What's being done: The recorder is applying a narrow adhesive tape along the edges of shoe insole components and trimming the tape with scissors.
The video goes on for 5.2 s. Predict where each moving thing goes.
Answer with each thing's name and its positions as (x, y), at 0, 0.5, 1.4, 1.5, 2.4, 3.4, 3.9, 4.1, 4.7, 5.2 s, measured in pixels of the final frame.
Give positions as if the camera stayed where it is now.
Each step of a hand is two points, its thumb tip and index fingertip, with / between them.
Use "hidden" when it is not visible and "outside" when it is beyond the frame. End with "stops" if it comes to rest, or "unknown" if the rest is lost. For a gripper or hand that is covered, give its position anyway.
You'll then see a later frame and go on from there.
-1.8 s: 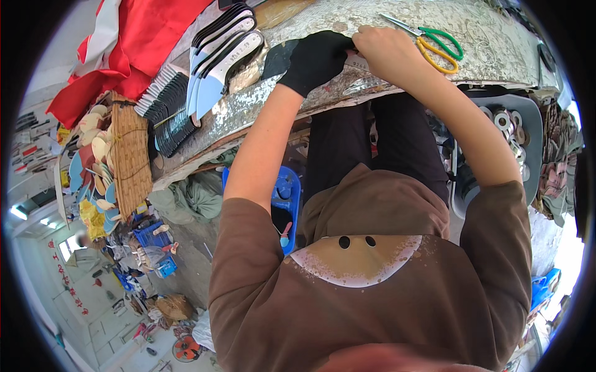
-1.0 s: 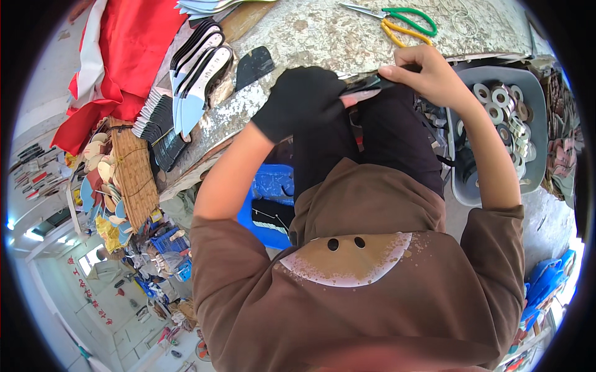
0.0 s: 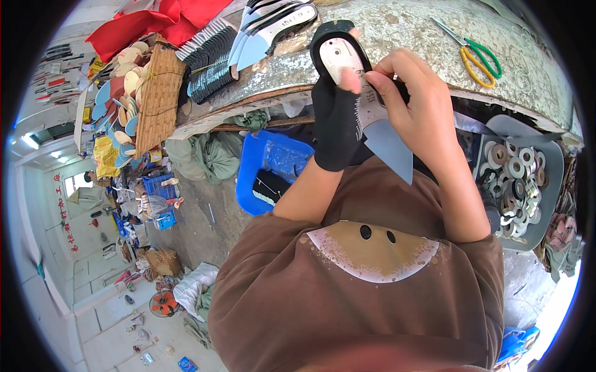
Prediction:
blue-tipped insole with black edging: (364, 107) (376, 124) (357, 148) (355, 150) (351, 167) (358, 192) (352, 114) (357, 108) (391, 119) (400, 127)
long glossy black tape strip: (400, 90) (464, 130) (486, 148) (484, 143) (494, 138) (476, 145) (471, 142) (480, 138) stops
left hand: (348, 61)/(355, 45) (375, 77)/(382, 84) (381, 167)/(386, 134) (375, 172)/(379, 136) (371, 189)/(362, 145) (389, 162)/(396, 151) (313, 120)/(353, 79) (325, 107)/(368, 80) (362, 76)/(409, 102) (390, 101)/(407, 116)
right hand: (373, 78)/(382, 74) (387, 117)/(398, 114) (415, 125)/(415, 128) (411, 127)/(417, 138) (416, 131)/(418, 134) (403, 163)/(413, 152) (384, 166)/(396, 154) (397, 146)/(404, 133) (410, 149)/(410, 137) (418, 157)/(408, 143)

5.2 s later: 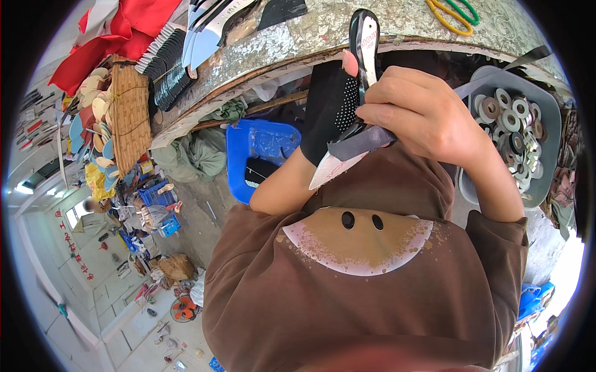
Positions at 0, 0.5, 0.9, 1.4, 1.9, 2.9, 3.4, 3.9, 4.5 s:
blue-tipped insole with black edging: (362, 93) (369, 96) (374, 103) (380, 104) (377, 107) (366, 97) (367, 99) (370, 101) (373, 105)
long glossy black tape strip: (465, 90) (469, 86) (475, 97) (470, 100) (473, 102) (452, 92) (467, 97) (472, 93) (495, 84)
left hand: (347, 66)/(373, 79) (348, 62)/(391, 71) (361, 63)/(405, 91) (365, 63)/(408, 95) (363, 67)/(401, 98) (357, 57)/(373, 66) (372, 68)/(373, 66) (375, 71)/(379, 69) (383, 80)/(385, 82)
right hand: (387, 123)/(370, 110) (384, 125)/(377, 115) (384, 140)/(378, 130) (391, 139)/(381, 134) (392, 139)/(383, 134) (399, 130)/(393, 113) (405, 133)/(395, 114) (396, 115)/(404, 118) (419, 90)/(426, 86)

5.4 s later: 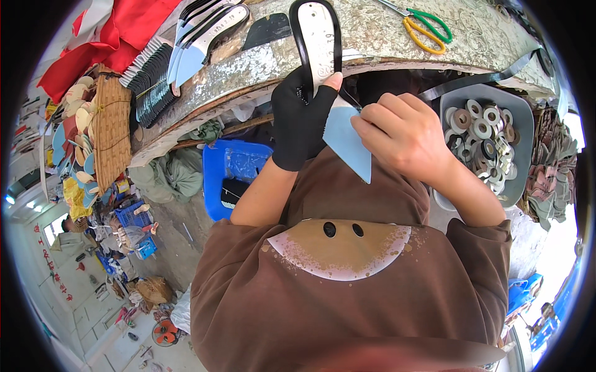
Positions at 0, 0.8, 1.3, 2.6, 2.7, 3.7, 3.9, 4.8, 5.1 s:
blue-tipped insole with black edging: (332, 95) (312, 113) (298, 158) (307, 160) (308, 161) (285, 112) (297, 101) (303, 104) (302, 105)
long glossy black tape strip: (445, 88) (456, 89) (453, 99) (439, 83) (438, 85) (456, 55) (431, 45) (405, 66) (422, 62)
left hand: (336, 76)/(333, 75) (350, 110)/(341, 93) (330, 123)/(321, 112) (351, 147)/(333, 106) (350, 151)/(333, 109) (328, 152)/(319, 127) (314, 111)/(310, 110) (333, 110)/(328, 108) (329, 109)/(320, 109)
right hand: (376, 136)/(371, 125) (359, 111)/(361, 108) (364, 112)/(357, 102) (356, 120)/(367, 106) (355, 123)/(366, 106) (349, 41)/(364, 61) (338, 38)/(342, 27) (350, 115)/(352, 112) (370, 89)/(374, 87)

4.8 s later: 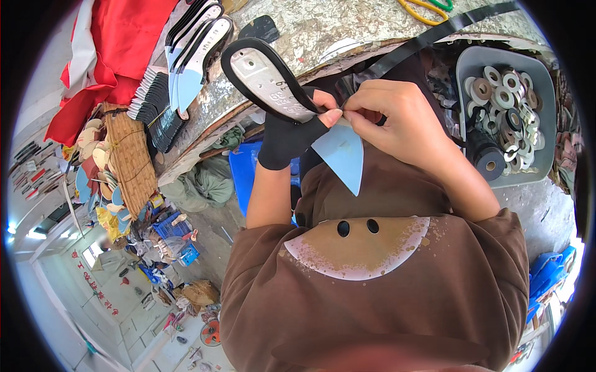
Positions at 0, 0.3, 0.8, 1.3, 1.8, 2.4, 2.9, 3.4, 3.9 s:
blue-tipped insole with black edging: (304, 113) (302, 114) (273, 108) (302, 111) (297, 192) (300, 162) (306, 103) (246, 190) (256, 107)
long glossy black tape strip: (405, 50) (423, 41) (385, 46) (410, 38) (422, 47) (424, 55) (408, 94) (406, 87) (395, 84)
green and yellow scissors: (424, 7) (424, 7) (424, 7) (424, 7) (424, 7) (424, 7) (424, 7) (424, 7) outside
left hand: (337, 113)/(331, 111) (332, 112)/(323, 114) (268, 106)/(271, 101) (326, 127)/(312, 98) (332, 162)/(313, 146) (339, 140)/(325, 113) (305, 129)/(321, 118) (238, 196)/(253, 193) (241, 122)/(259, 107)
right hand: (355, 117)/(356, 113) (374, 81)/(377, 78) (444, 95)/(448, 100) (429, 72)/(421, 60) (348, 115)/(337, 109) (346, 119)/(353, 112) (407, 74)/(424, 81) (418, 31)/(412, 17) (437, 8)/outside

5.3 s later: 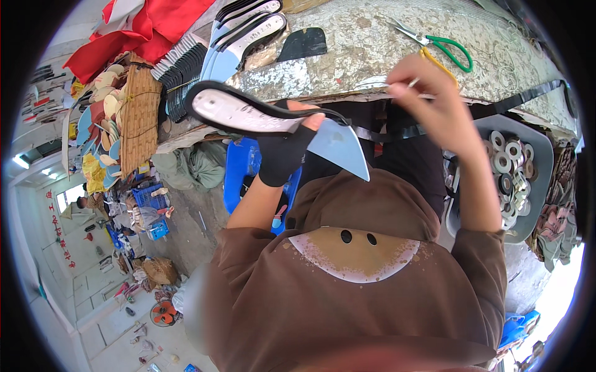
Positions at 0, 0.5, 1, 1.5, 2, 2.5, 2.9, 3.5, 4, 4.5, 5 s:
blue-tipped insole with black edging: (284, 126) (317, 131) (223, 50) (233, 51) stops
plain blue-tipped white insole: hidden hidden hidden hidden outside (339, 27) (358, 55) (310, 97) (346, 62) (338, 64) (338, 64)
small stack of blue-tipped white insoles: hidden outside outside outside outside (352, 11) (379, 21) outside (359, 7) stops
left hand: (317, 116)/(308, 108) (288, 119)/(322, 107) (282, 29)/(275, 13) outside outside (318, 17)/(322, 11) (343, 54)/(335, 55) (272, 92)/(262, 84) (329, 61)/(322, 40) (319, 129)/(313, 132) (321, 120)/(316, 120)
right hand: (396, 84)/(398, 77) (339, 137)/(348, 145) (421, 61)/(424, 39) (446, 48)/(452, 37) (447, 48)/(451, 40) (395, 37)/(399, 22) (390, 18)/(395, 14) outside (367, 3)/outside (367, 4)/outside outside

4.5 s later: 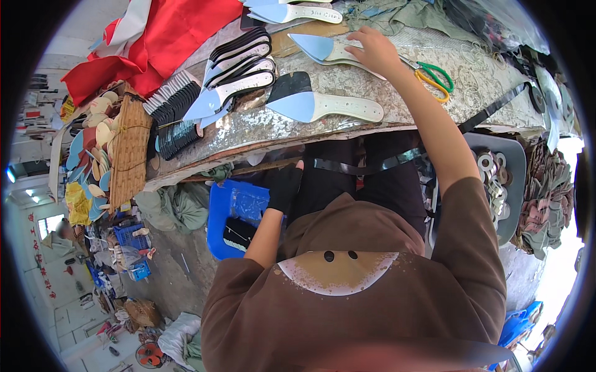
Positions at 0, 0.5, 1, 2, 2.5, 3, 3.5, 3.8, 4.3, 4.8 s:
long glossy black tape strip: (413, 154) (413, 154) (406, 157) (416, 140) (418, 142) (418, 142) (390, 157) (395, 151) (393, 151) (393, 143)
plain blue-tipped white insole: (324, 106) (324, 106) (324, 106) (324, 106) (320, 97) (321, 93) (321, 93) (319, 93) (322, 95) (326, 99)
left hand: (304, 167)/(297, 170) (303, 158)/(299, 159) (295, 163)/(292, 161) (343, 169)/(345, 152) (303, 98)/(297, 88) (330, 140)/(329, 136) (285, 156)/(281, 148) (308, 95)/(305, 88) (308, 93)/(304, 76) (313, 98)/(313, 94)
right hand: (348, 46)/(352, 40) (363, 36)/(367, 36) (426, 182)/(430, 180) (357, 157)/(346, 152) (346, 105)/(339, 113) (350, 124)/(342, 131) (399, 118)/(396, 119) (353, 80)/(356, 78) (320, 79)/(316, 75) (327, 78)/(330, 76)

